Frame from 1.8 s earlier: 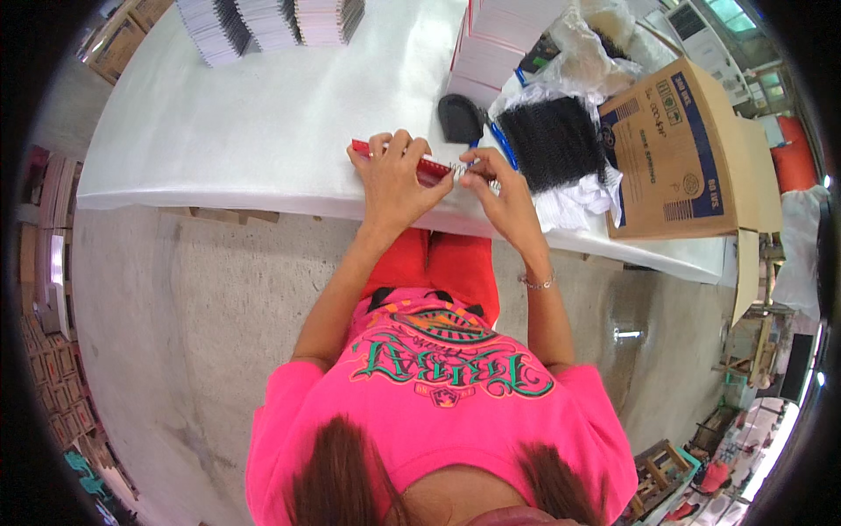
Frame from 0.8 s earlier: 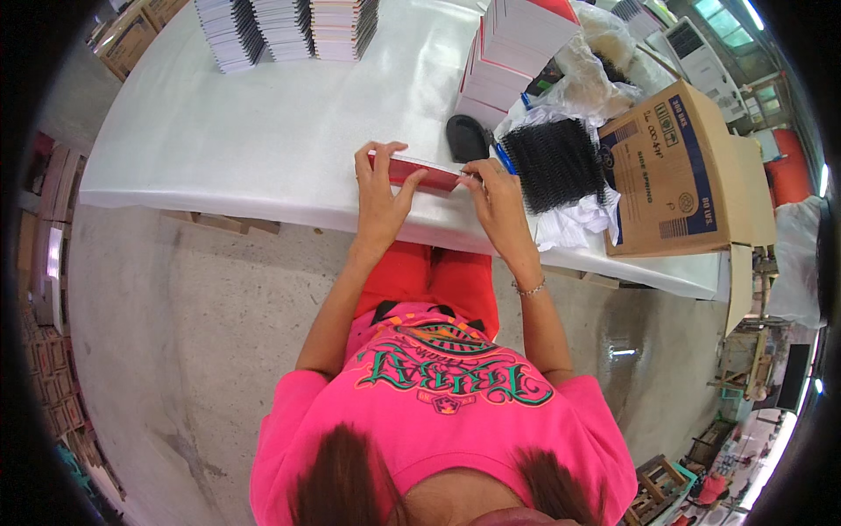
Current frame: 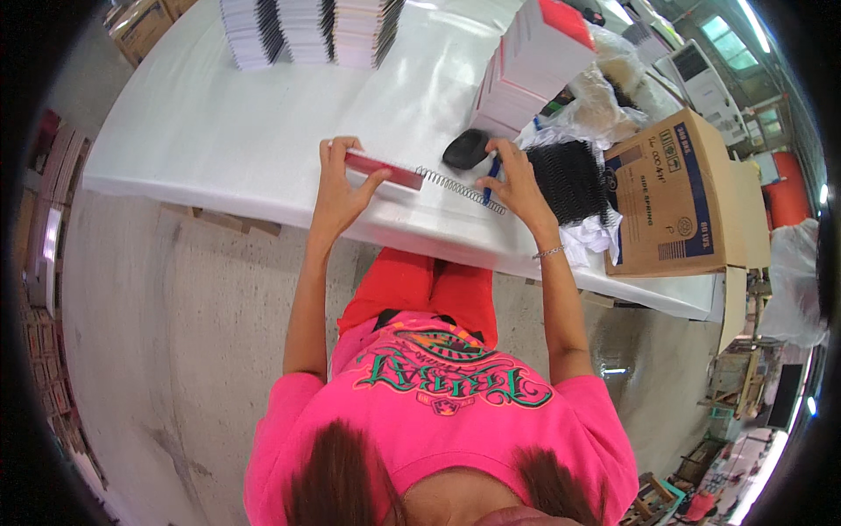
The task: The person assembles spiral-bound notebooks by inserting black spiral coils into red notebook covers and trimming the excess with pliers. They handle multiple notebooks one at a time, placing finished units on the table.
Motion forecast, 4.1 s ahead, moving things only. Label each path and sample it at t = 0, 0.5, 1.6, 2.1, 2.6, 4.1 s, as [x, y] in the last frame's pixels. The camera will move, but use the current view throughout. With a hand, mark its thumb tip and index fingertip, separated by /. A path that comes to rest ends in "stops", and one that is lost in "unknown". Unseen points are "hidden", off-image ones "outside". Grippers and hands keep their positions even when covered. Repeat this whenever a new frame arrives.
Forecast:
small red notebook: [381, 170] [388, 174] [400, 181] [403, 183] [397, 184] [410, 207]
black spiral coil: [460, 189] [458, 208] [459, 212] [454, 219] [461, 228] [438, 225]
black rubber pad: [467, 149] [460, 153] [459, 183] [454, 187] [434, 201] [439, 191]
left hand: [387, 173]/[359, 147] [394, 180]/[369, 148] [412, 192]/[389, 152] [414, 192]/[389, 139] [409, 191]/[388, 139] [395, 195]/[397, 171]
right hand: [481, 181]/[491, 154] [455, 177]/[474, 153] [459, 192]/[468, 187] [466, 195]/[471, 194] [453, 212]/[457, 197] [452, 197]/[455, 196]

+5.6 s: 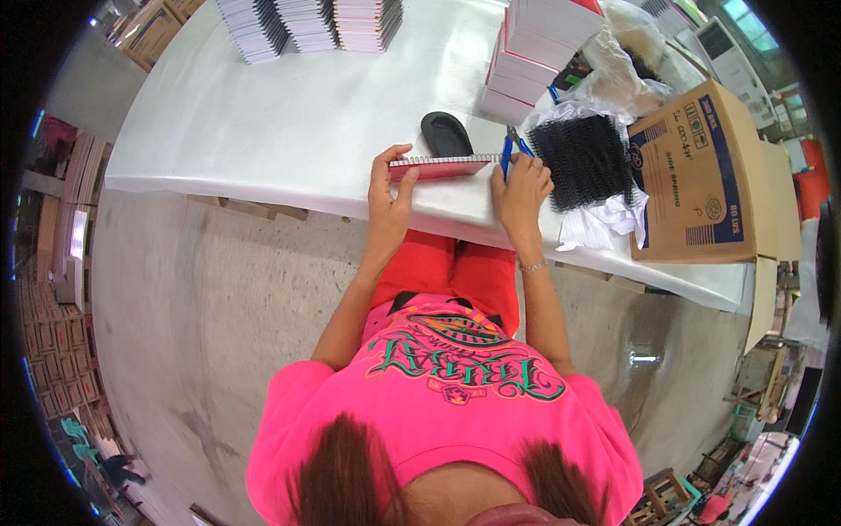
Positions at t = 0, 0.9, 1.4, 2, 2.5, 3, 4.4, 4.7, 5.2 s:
small red notebook: [438, 170] [434, 164] [440, 161] [440, 161] [408, 157] [306, 137] [302, 142] stops
black spiral coil: [453, 159] [448, 148] [445, 146] [444, 146] [406, 127] [289, 122] [286, 133] stops
blue-handled pliers: [513, 146] [456, 201] [417, 205] [416, 208] [485, 183] [506, 178] stops
small red notebook: hidden hidden hidden hidden hidden outside [484, 78] [453, 168] [458, 174]
left hand: [412, 170]/[405, 149] [409, 165]/[409, 152] [398, 169]/[407, 151] [401, 172]/[409, 152] [373, 163]/[367, 142] [283, 148]/[271, 146] [380, 127]/[373, 102] [442, 178]/[469, 149] [440, 181]/[461, 161]
right hand: [497, 166]/[517, 157] [449, 241]/[469, 182] [421, 237]/[428, 183] [416, 241]/[425, 191] [477, 216]/[493, 169] [524, 176]/[540, 152] [524, 106]/[527, 82] [473, 180]/[470, 156] [620, 176]/[632, 179]

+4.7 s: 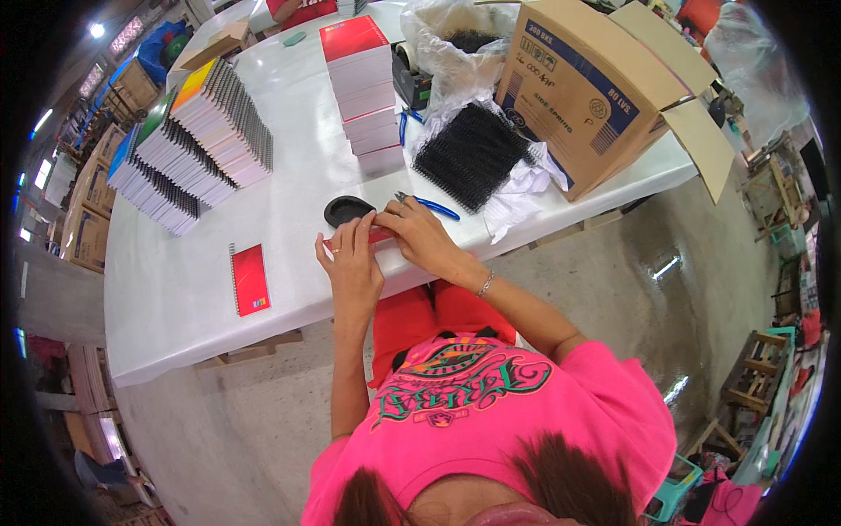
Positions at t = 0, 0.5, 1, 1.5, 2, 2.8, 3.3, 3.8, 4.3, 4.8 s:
small red notebook: [368, 237] [376, 238] [377, 233] [372, 233] [355, 245] [356, 238] [354, 236] [353, 241] [349, 246] [319, 256]
black spiral coil: hidden hidden [525, 135] [525, 143] [421, 190] [396, 219] [393, 221] [381, 222] [396, 224] [397, 246]
left hand: [365, 249]/[368, 214] [367, 252]/[373, 226] [411, 230]/[379, 222] [409, 223]/[383, 218] [388, 232]/[362, 232] [389, 228]/[363, 226] [386, 228]/[364, 224] [377, 232]/[363, 224] [370, 241]/[327, 233] [333, 258]/[293, 250]
right hand: [391, 234]/[376, 218] [515, 143]/[527, 137] [524, 137]/[532, 132] [513, 141]/[508, 137] [419, 200]/[414, 188] [401, 216]/[395, 216] [393, 219]/[397, 218] [385, 219]/[388, 211] [389, 219]/[384, 218] [364, 236]/[354, 209]

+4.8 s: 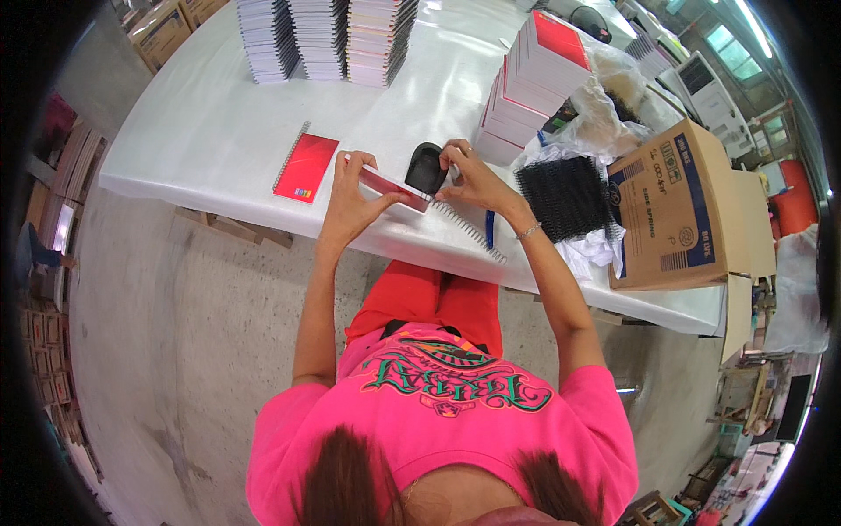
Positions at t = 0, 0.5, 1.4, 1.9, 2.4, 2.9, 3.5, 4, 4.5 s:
black rubber pad: [427, 168] [448, 172] [465, 188] [455, 190] [454, 182] [459, 161] [450, 167] [436, 172] [442, 173]
small red notebook: [393, 188] [392, 190] [418, 193] [418, 193] [426, 194] [432, 196] [435, 197] [435, 197] [435, 185]
black spiral coil: [468, 229] [463, 230] [468, 217] [468, 215] [449, 199] [451, 198] [446, 191] [444, 193] [451, 172]
left hand: [404, 199]/[373, 165] [402, 200]/[373, 166] [428, 202]/[402, 156] [430, 199]/[402, 147] [430, 199]/[411, 151] [434, 198]/[419, 151] [435, 198]/[423, 152] [428, 192]/[420, 148] [415, 182]/[409, 161]
right hand: [438, 199]/[446, 170] [474, 186]/[449, 159] [465, 198]/[464, 191] [471, 189]/[464, 185] [457, 188]/[465, 177] [464, 170]/[467, 169] [452, 176]/[453, 179] [434, 180]/[441, 178] [482, 175]/[494, 164]

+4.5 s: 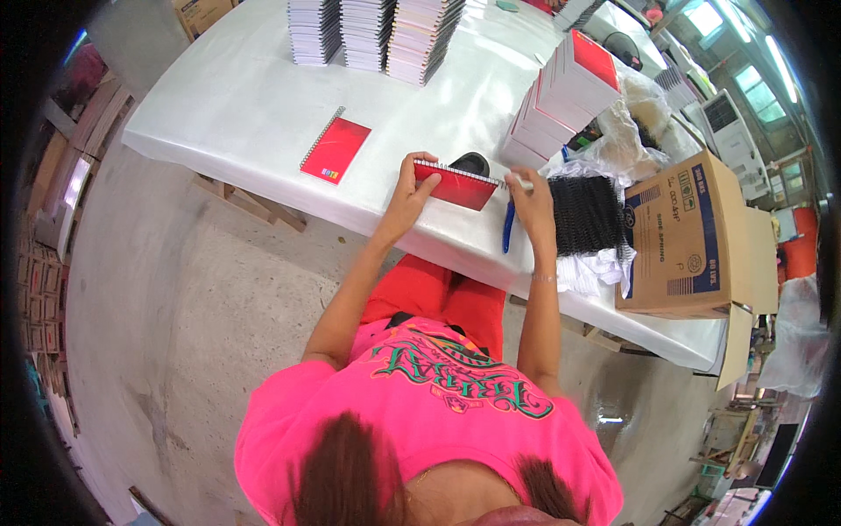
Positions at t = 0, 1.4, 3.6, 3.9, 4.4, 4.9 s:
blue-handled pliers: [510, 221] [439, 223] [516, 213] stops
small red notebook: [456, 185] [460, 194] [337, 149] stops
black spiral coil: [473, 175] [466, 182] [352, 162] stops
left hand: [438, 179]/[434, 159] [430, 192]/[439, 179] [307, 179]/[325, 152] [306, 176]/[320, 153] [307, 174]/[316, 157] [305, 172]/[316, 143]
right hand: [502, 181]/[515, 172] [429, 246]/[449, 203] [510, 225]/[526, 202] [510, 224]/[526, 202] [565, 181]/[577, 165] [597, 66]/[593, 77]

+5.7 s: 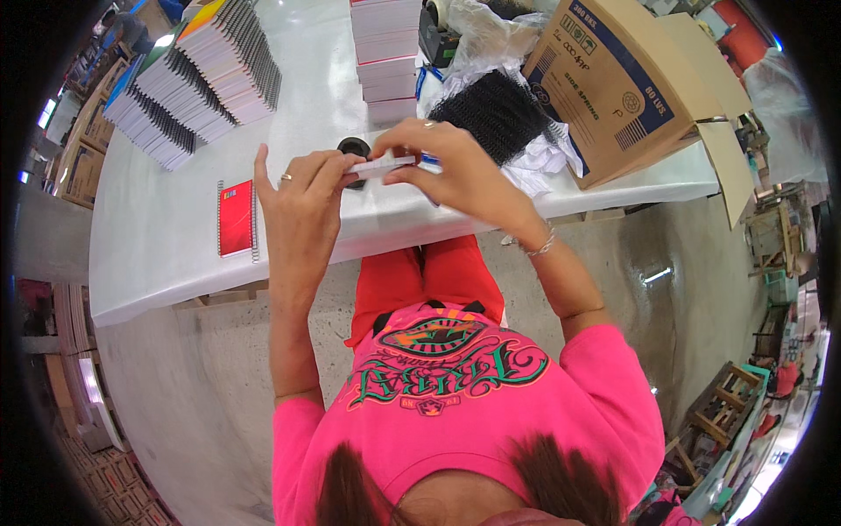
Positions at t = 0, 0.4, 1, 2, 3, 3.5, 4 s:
small red notebook: [381, 166] [342, 190] [354, 209] [352, 201] [354, 207] [343, 205] [330, 204]
black spiral coil: hidden hidden [561, 117] [408, 187] [392, 189] [388, 184] [409, 196]
left hand: [341, 175]/[354, 153] [335, 209]/[351, 193] [360, 212]/[351, 196] [394, 197]/[362, 189] [385, 197]/[360, 189] [356, 197]/[319, 188] [351, 205]/[305, 185]
right hand: [401, 157]/[390, 135] [544, 125]/[559, 115] [553, 111]/[561, 107] [414, 191]/[403, 181] [394, 187]/[397, 180] [382, 192]/[386, 185] [368, 166]/[364, 159]

